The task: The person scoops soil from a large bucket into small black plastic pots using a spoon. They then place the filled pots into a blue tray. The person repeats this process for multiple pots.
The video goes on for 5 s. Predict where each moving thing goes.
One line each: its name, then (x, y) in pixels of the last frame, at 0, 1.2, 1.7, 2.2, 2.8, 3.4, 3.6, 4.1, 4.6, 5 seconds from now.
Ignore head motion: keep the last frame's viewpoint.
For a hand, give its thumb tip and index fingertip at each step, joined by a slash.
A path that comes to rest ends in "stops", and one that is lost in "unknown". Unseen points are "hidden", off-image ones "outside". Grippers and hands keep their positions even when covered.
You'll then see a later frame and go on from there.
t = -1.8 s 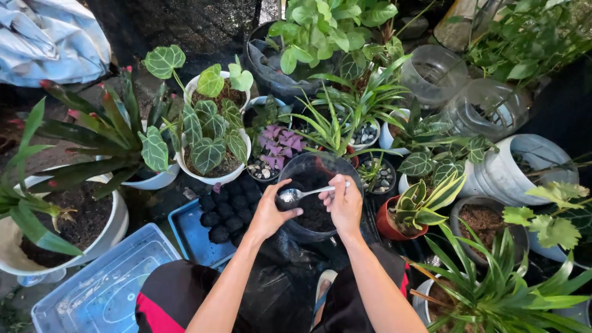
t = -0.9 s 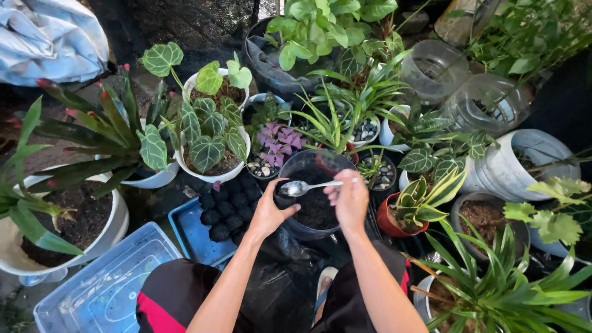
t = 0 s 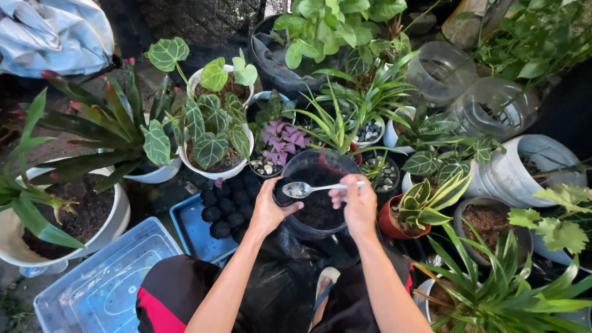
metal spoon: (315, 189) (307, 193) (309, 189) (303, 189) (313, 186) (307, 188) (307, 190) (309, 187) (308, 190) (304, 193)
right hand: (354, 178)/(344, 181) (338, 176)/(329, 184) (343, 174)/(332, 182) (335, 175)/(325, 183) (347, 173)/(335, 180) (338, 175)/(329, 182) (339, 175)/(329, 183) (343, 174)/(332, 180) (341, 175)/(330, 182) (333, 176)/(324, 184)

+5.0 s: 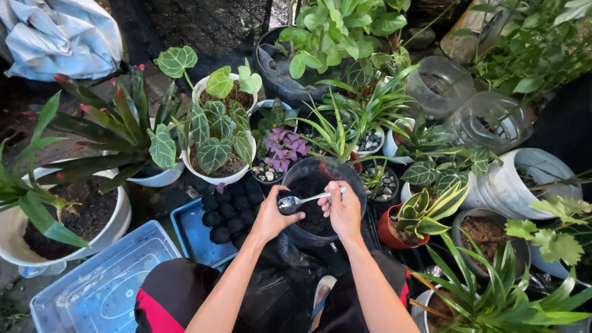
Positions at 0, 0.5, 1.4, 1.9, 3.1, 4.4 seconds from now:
metal spoon: (306, 199) (309, 196) (313, 193) (313, 196) hidden (332, 182)
right hand: (335, 182)/(326, 190) (340, 181)/(330, 188) (347, 180)/(336, 188) (343, 181)/(334, 189) (318, 197)/(315, 199) (370, 179)/(355, 178)

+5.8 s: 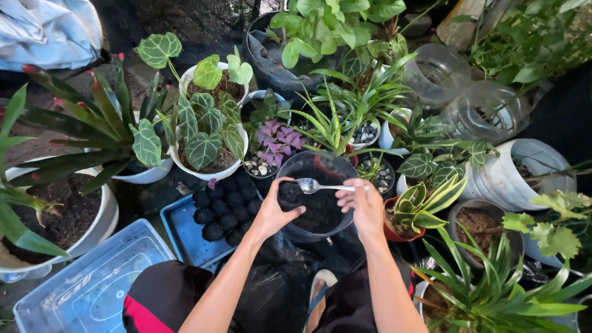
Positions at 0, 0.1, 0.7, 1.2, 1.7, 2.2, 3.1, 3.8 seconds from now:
metal spoon: (327, 187) (329, 187) (322, 190) (319, 191) (317, 192) (316, 196) (317, 195) (317, 191)
right hand: (369, 184)/(352, 182) (367, 184)/(351, 183) (359, 181)/(345, 186) stops

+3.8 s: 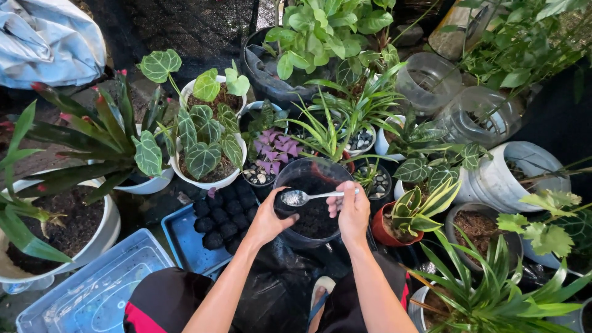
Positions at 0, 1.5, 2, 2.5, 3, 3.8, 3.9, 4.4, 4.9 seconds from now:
right hand: (352, 183)/(337, 190) (344, 183)/(330, 189) (343, 183)/(330, 191) (337, 185)/(325, 192) (342, 183)/(329, 190) (341, 184)/(327, 191) (337, 187)/(325, 193) (337, 183)/(326, 189) (340, 184)/(328, 191)

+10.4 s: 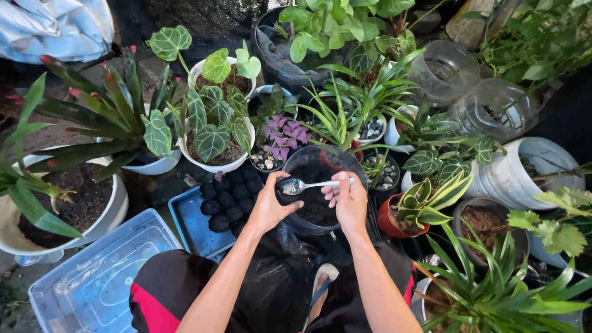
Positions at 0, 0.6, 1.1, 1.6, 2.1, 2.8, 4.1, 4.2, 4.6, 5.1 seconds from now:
metal spoon: (312, 185) (335, 170) (336, 168) (335, 166) (335, 165) (335, 166) hidden hidden hidden hidden
small black plastic pot: (288, 190) (221, 202) (218, 234) (222, 233) stops
left hand: (303, 206)/(288, 177) (235, 210)/(216, 194) (224, 243)/(210, 229) (228, 243)/(218, 227) (232, 231)/(217, 227) (215, 220)/(212, 230) (215, 266)/(215, 272) (215, 265)/(215, 273) (214, 267)/(214, 271) (229, 252)/(228, 250)
right hand: (346, 173)/(334, 179) (381, 165)/(368, 167) (379, 164)/(366, 166) (379, 160)/(366, 163) (380, 160)/(366, 163) (379, 159)/(365, 164) (326, 182)/(324, 184) (323, 188)/(321, 191) (319, 188)/(324, 179) (324, 174)/(324, 170)

